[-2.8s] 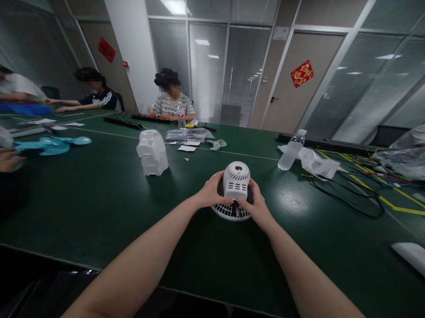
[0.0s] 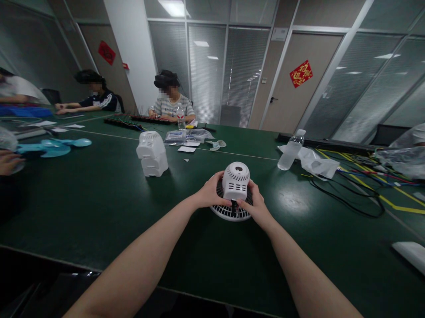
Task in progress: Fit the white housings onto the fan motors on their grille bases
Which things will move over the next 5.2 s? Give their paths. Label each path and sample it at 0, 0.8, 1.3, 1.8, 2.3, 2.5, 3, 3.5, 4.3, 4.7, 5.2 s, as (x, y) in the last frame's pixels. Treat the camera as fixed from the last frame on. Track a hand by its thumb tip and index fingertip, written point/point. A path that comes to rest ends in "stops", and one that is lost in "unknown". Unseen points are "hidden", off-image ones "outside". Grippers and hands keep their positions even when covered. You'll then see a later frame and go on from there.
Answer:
round white fan grille with motor: (233, 203) (233, 203) (233, 204) (233, 203) (234, 203) (234, 203) (235, 204) (230, 196) stops
left hand: (230, 203)/(227, 172) (230, 203)/(228, 172) (230, 204)/(228, 171) (230, 203)/(227, 172) (233, 201)/(229, 172) (234, 201)/(230, 172) (233, 204)/(230, 172) (231, 197)/(225, 166) stops
right hand: (237, 199)/(245, 178) (238, 199)/(246, 178) (237, 199)/(245, 179) (237, 199)/(246, 178) (238, 197)/(247, 175) (239, 197)/(247, 175) (239, 197)/(247, 176) (235, 191)/(241, 170) (236, 188)/(244, 168) stops

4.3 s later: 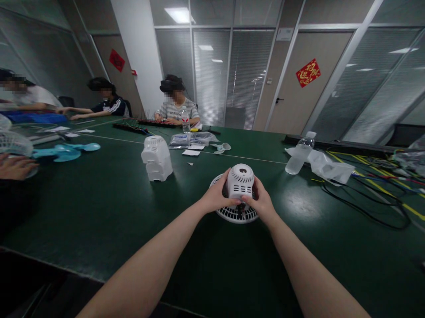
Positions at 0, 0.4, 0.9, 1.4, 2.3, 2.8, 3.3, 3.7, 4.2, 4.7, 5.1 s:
left hand: (240, 202)/(231, 168) (240, 202)/(231, 168) (240, 203)/(232, 170) (240, 205)/(232, 177) (238, 204)/(231, 175) (238, 204)/(229, 171) stops
right hand: (242, 195)/(249, 173) (242, 194)/(250, 172) (242, 196)/(249, 175) (242, 197)/(249, 176) (240, 199)/(247, 174) (245, 205)/(248, 175) (244, 206)/(250, 174) (245, 209)/(250, 174) (245, 204)/(249, 175) stops

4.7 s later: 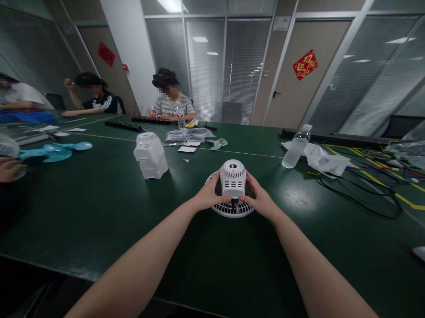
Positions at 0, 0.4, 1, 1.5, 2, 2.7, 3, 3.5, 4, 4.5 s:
right hand: (240, 197)/(245, 170) (240, 200)/(243, 173) (240, 193)/(245, 169) (240, 192)/(243, 170) (238, 185)/(246, 165) (241, 185)/(248, 166) (256, 180)/(252, 177) (256, 185)/(253, 180) stops

